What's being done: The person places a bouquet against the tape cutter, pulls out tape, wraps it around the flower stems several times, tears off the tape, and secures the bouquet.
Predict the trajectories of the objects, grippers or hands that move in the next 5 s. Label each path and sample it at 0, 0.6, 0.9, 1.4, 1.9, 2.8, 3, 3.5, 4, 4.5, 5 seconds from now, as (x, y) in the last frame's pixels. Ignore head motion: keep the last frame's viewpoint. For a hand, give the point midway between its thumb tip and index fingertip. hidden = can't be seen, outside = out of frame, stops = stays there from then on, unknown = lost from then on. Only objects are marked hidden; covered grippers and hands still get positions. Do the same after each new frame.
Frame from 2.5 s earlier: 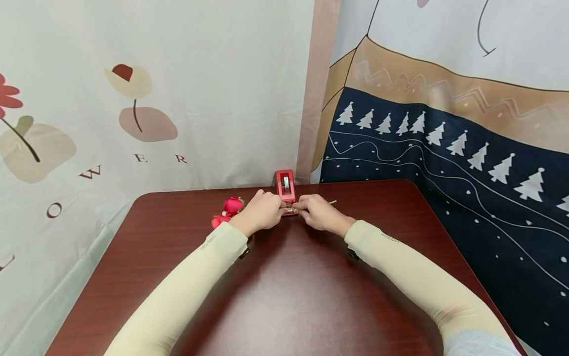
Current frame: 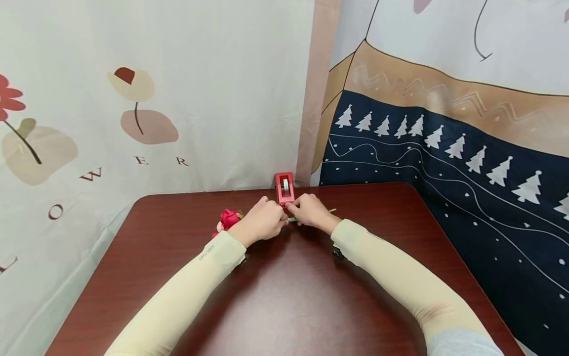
bouquet of red and pink roses: (241, 218) (242, 216) (243, 217) (242, 215) (241, 208) (243, 200) (251, 191) (265, 183) (263, 188) (267, 184) (269, 182)
left hand: (277, 225) (276, 224) (277, 227) (276, 225) (271, 216) (277, 210) (282, 210) (279, 213) (280, 213) stops
right hand: (281, 213) (281, 213) (281, 216) (287, 210) (289, 219) (289, 218) (291, 212) (291, 207) (289, 213) (291, 209) (291, 208)

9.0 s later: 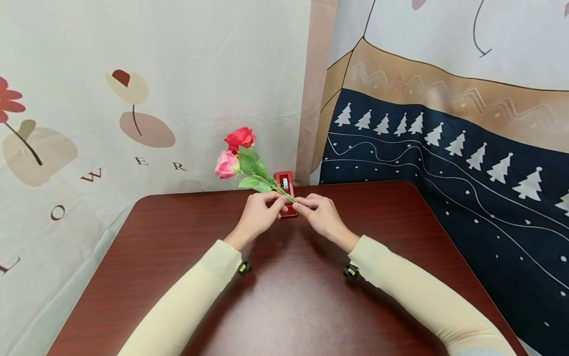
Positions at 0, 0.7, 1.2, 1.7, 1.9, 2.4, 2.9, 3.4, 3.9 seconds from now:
bouquet of red and pink roses: (264, 180) (263, 181) (262, 181) (263, 179) (263, 180) (263, 182) (251, 183) (218, 197) (202, 212)
left hand: (279, 202) (279, 201) (277, 203) (278, 199) (279, 196) (274, 202) (253, 205) (211, 221) (191, 235)
right hand: (285, 203) (286, 205) (284, 205) (285, 204) (285, 203) (281, 213) (289, 211) stops

